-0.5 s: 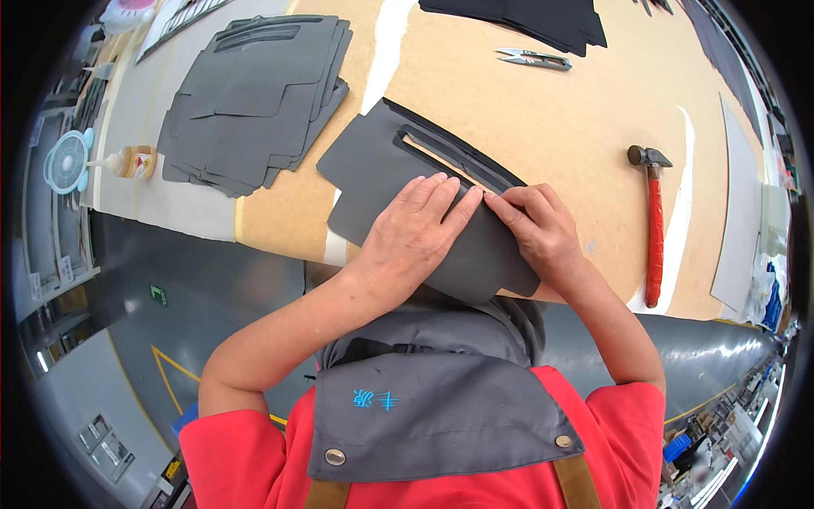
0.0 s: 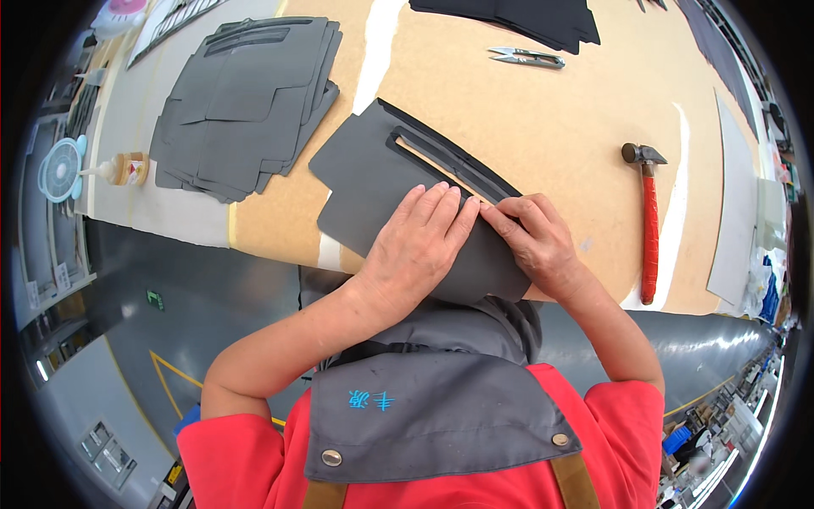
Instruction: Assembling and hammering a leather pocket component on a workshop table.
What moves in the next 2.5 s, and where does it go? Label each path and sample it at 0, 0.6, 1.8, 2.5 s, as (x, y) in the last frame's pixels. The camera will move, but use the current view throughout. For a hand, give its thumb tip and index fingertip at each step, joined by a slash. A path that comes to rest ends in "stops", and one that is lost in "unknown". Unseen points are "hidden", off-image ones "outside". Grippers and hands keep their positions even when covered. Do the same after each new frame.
left hand: (444, 236)/(471, 198) (455, 244)/(482, 207) (460, 254)/(493, 219) (461, 264)/(491, 229)
right hand: (505, 227)/(489, 208) (507, 228)/(510, 213) (514, 240)/(513, 225) (518, 260)/(511, 233)

